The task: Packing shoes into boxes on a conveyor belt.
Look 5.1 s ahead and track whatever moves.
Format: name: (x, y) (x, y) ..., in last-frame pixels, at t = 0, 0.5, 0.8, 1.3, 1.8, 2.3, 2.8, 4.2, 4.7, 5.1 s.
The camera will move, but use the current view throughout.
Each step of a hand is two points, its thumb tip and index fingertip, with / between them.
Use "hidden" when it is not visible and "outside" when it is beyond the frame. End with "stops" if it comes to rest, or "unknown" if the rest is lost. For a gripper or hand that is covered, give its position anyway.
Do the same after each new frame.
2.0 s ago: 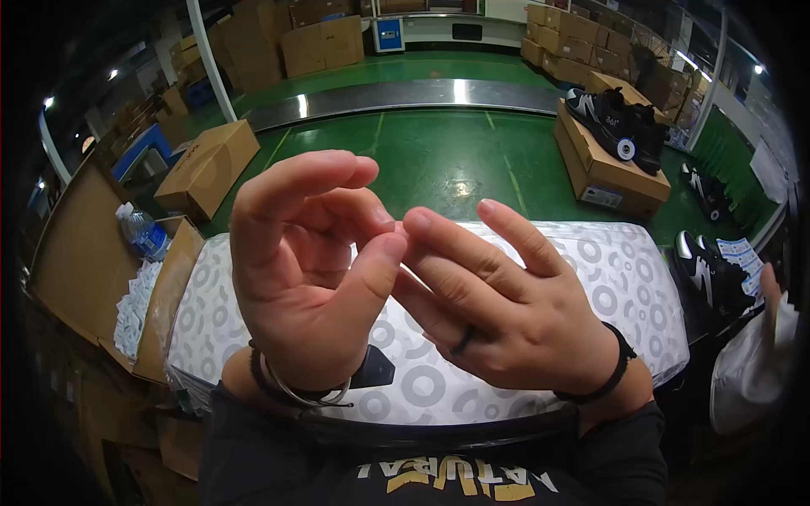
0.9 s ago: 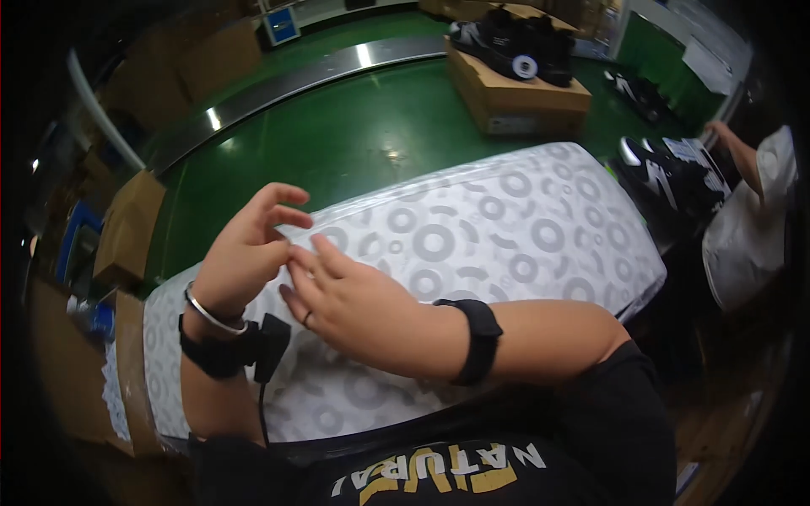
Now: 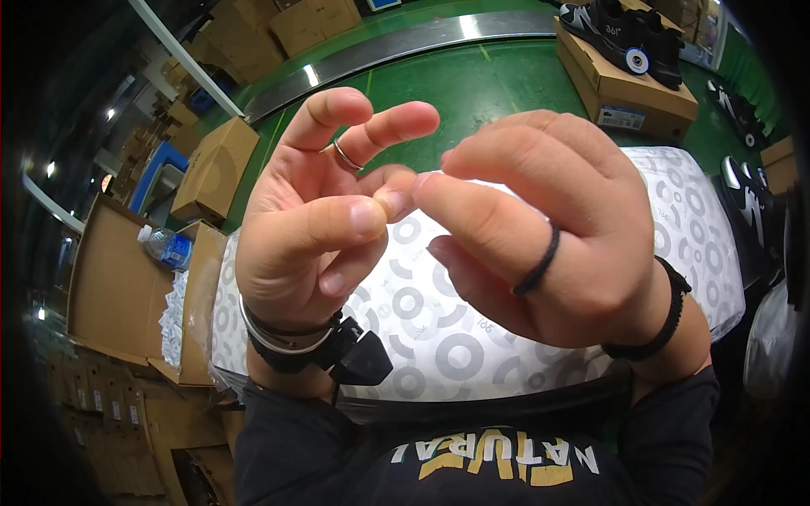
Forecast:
left hand: (365, 204)/(370, 67) (417, 225)/(388, 89) (443, 231)/(390, 99) (483, 231)/(438, 121) (351, 181)/(361, 122) (419, 224)/(399, 195) (467, 189)/(447, 122) (566, 227)/(564, 215) (578, 227)/(574, 203) (572, 246)/(584, 229)
right hand: (464, 232)/(446, 192) (478, 218)/(466, 209) (485, 222)/(470, 221) (509, 216)/(513, 216) (504, 191)/(514, 195) unknown

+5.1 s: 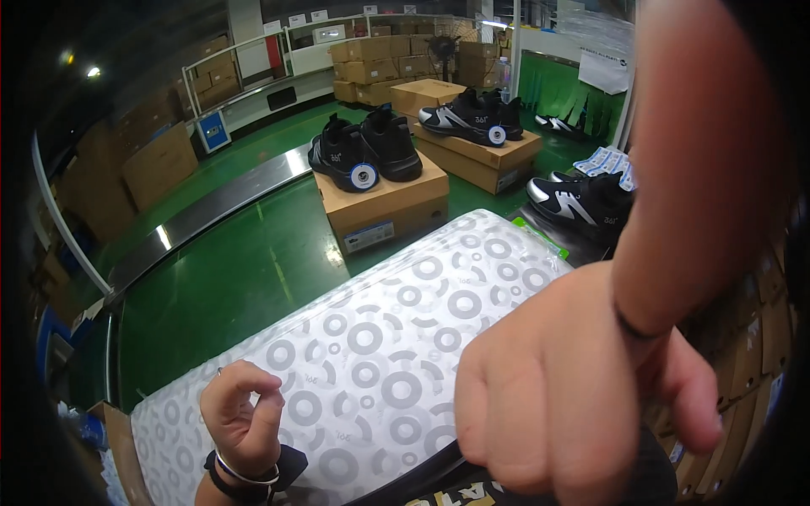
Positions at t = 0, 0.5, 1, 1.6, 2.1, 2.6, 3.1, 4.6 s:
black sneaker with round tag: (342, 156) (342, 156) (342, 156) (342, 156) (342, 156) (342, 156) (342, 156) (411, 336)
left hand: (270, 398)/(268, 386) (286, 388)/(285, 376) (296, 385)/(296, 373) (308, 379)/(308, 367) (322, 372)/(326, 362) (336, 370)/(341, 361) (371, 358)/(371, 339) (334, 356)/(282, 298)
right hand: (589, 430)/(538, 418) (633, 189)/(549, 62) (544, 136)/(534, 41) (586, 141)/(597, 168) (629, 156)/(623, 209) (661, 340)/(621, 345) (396, 270)/(388, 254) (301, 194)/(296, 195)

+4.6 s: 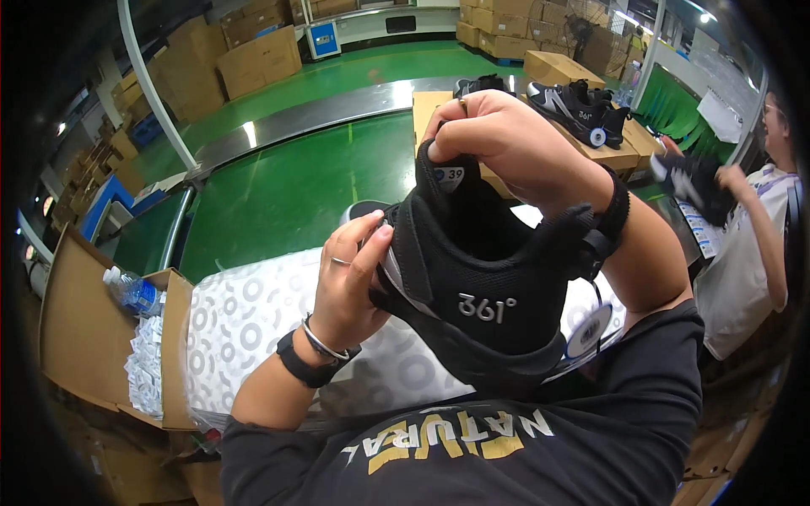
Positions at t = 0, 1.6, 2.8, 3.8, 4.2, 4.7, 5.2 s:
black and silver sneaker: (483, 86) hidden (531, 217) (537, 299) hidden hidden hidden
brown 361 kids shoebox: (433, 120) (433, 120) (433, 120) (433, 120) (433, 120) (444, 130) (408, 174)
patterned wrapping paper sheet: (380, 354) (510, 259) (462, 330) (427, 320) (477, 275) (473, 294) (479, 295)
left hand: (405, 283)/(388, 228) (420, 352)/(406, 200) (447, 306)/(460, 260) (466, 274)/(476, 229) (430, 210)/(422, 182) (367, 148)/(388, 159) (411, 287)/(369, 249)
right hand: (431, 152)/(424, 150) (525, 150)/(506, 149) (568, 274)/(560, 257) (648, 245)/(646, 235) (547, 424)/(537, 413) (484, 168)/(497, 138) (559, 265)/(549, 252)

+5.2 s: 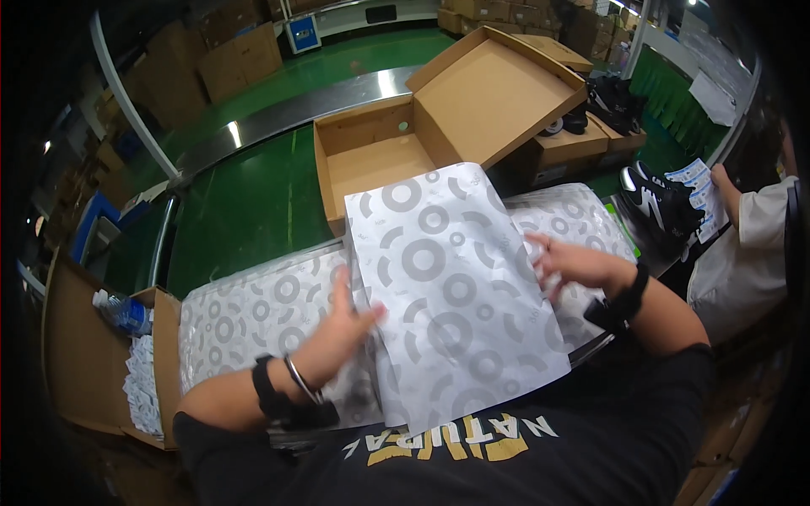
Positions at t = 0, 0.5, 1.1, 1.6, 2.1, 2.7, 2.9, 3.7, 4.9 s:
brown 361 kids shoebox: (386, 154) (386, 154) (386, 154) (386, 154) (386, 154) (386, 154) (351, 168) (348, 156) (320, 164)
patterned wrapping paper sheet: (453, 291) (396, 152) (364, 164) (364, 164) (364, 164) (364, 164) (364, 164) hidden hidden
small white desiccant packet: hidden hidden hidden hidden (129, 369) (281, 132) (392, 136) hidden hidden
black sneaker with round tag: (552, 125) hidden hidden hidden hidden hidden hidden (485, 90) (410, 310)
black and silver sneaker: (576, 119) (576, 119) (576, 119) hidden hidden hidden hidden (537, 92) (489, 102)
brown 361 kids shoebox: (563, 152) (563, 152) (563, 152) hidden hidden hidden hidden (517, 141) (470, 139)
left hand: (376, 292)/(334, 255) (317, 136)/(349, 140) (149, 231)/(153, 244) (149, 360)/(148, 361) (134, 370)/(129, 373) (255, 184)/(250, 174) (306, 181)/(279, 167) (329, 222)/(314, 174) (242, 388)/(223, 370)
right hand: (532, 258)/(523, 243) (474, 147)/(451, 155) (407, 252)/(392, 220) (424, 264)/(412, 237) (427, 259)/(412, 234) (433, 244)/(434, 230) (468, 199)/(475, 177) (512, 143)/(544, 162) (407, 221)/(408, 207)

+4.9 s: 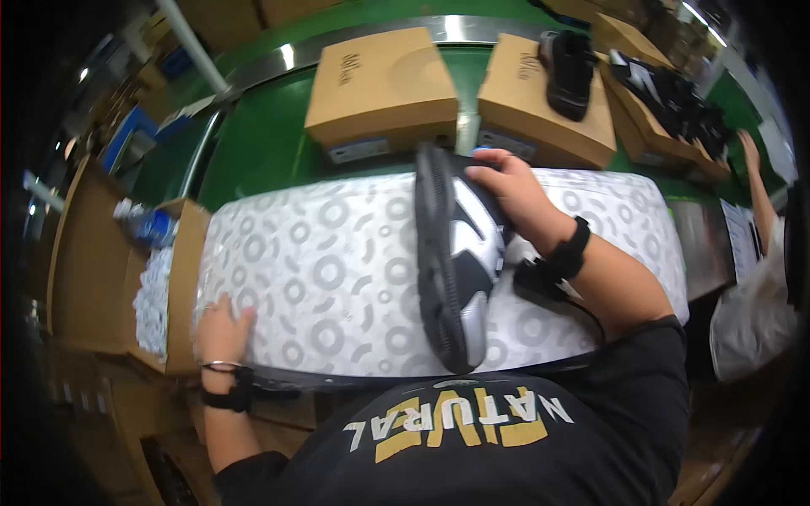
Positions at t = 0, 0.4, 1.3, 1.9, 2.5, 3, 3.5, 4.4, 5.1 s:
black and silver sneaker: (568, 73) (568, 73) (561, 76) (556, 77) (569, 261) (577, 286) hidden hidden hidden
brown 361 kids shoebox: (544, 108) (544, 108) (544, 108) (544, 108) (544, 108) (544, 108) (544, 108) (533, 81) (565, 78)
patterned wrapping paper sheet: (386, 272) (353, 286) (531, 206) (514, 277) (453, 294) (451, 294) (544, 237) (548, 252) (548, 252)
left hand: (253, 315)/(236, 295) (252, 321)/(226, 301) (534, 344)/(545, 153) (508, 275)/(525, 232) (506, 260)/(521, 209) (508, 259)/(525, 215) (549, 143)/(523, 125) (462, 88)/(436, 103) (473, 88)/(467, 77)
right hand: (462, 168)/(464, 155) (482, 181)/(485, 161) (588, 108)/(561, 96) (550, 67)/(572, 51) (575, 360)/(575, 342) (669, 292)/(672, 282) (566, 381)/(560, 364) (572, 137)/(554, 117) (574, 137)/(610, 99)

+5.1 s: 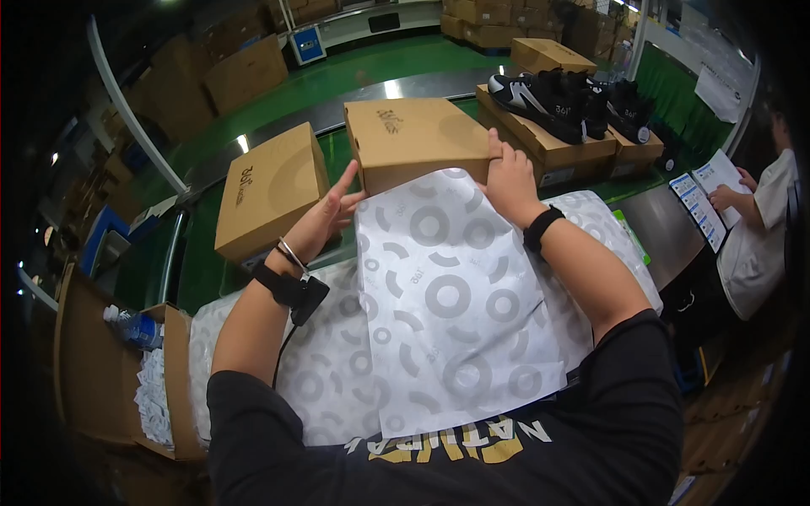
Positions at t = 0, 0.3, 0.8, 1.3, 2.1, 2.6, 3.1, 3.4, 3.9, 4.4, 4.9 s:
brown 361 kids shoebox: (272, 190) (272, 190) (272, 190) (272, 190) (272, 190) (272, 190) (272, 190) (272, 190) (241, 197) (237, 211) (237, 211)
brown 361 kids shoebox: (420, 142) (395, 163) (378, 189) (378, 189) (378, 189) (378, 189) (369, 176) (376, 173) (353, 148) (330, 172) (330, 172)
patterned wrapping paper sheet: (456, 301) (456, 301) (452, 309) (393, 132) (373, 177) (373, 177) hidden hidden hidden hidden hidden
black sneaker with round tag: (539, 105) (539, 105) (539, 105) (539, 105) (539, 105) (539, 105) (539, 105) (523, 102) (472, 108) (507, 162) (433, 330)
black and silver sneaker: (590, 106) (590, 106) (590, 106) (590, 106) (590, 106) (590, 106) (590, 106) (575, 102) (527, 102) stops
brown 361 kids shoebox: (554, 149) (554, 149) (554, 149) (554, 149) (554, 149) (554, 149) (554, 149) (530, 143) (489, 162) stops
left hand: (331, 190)/(348, 166) (346, 203)/(351, 199) (408, 360)/(369, 300) (326, 141)/(332, 145) (154, 396)/(156, 401) (294, 202)/(283, 179) (316, 200)/(305, 188) (354, 255)/(325, 198) (349, 211)/(339, 173) (419, 218)/(385, 166) (238, 394)/(217, 384)
right hand: (470, 183)/(497, 132) (500, 143)/(506, 154) (524, 338)/(509, 286) (409, 140)/(407, 139) (457, 282)/(441, 247) (460, 257)/(471, 242) (445, 209)/(441, 167) (525, 144)/(558, 160) (484, 106)/(492, 73) (582, 41)/(536, 30) (424, 236)/(429, 219)

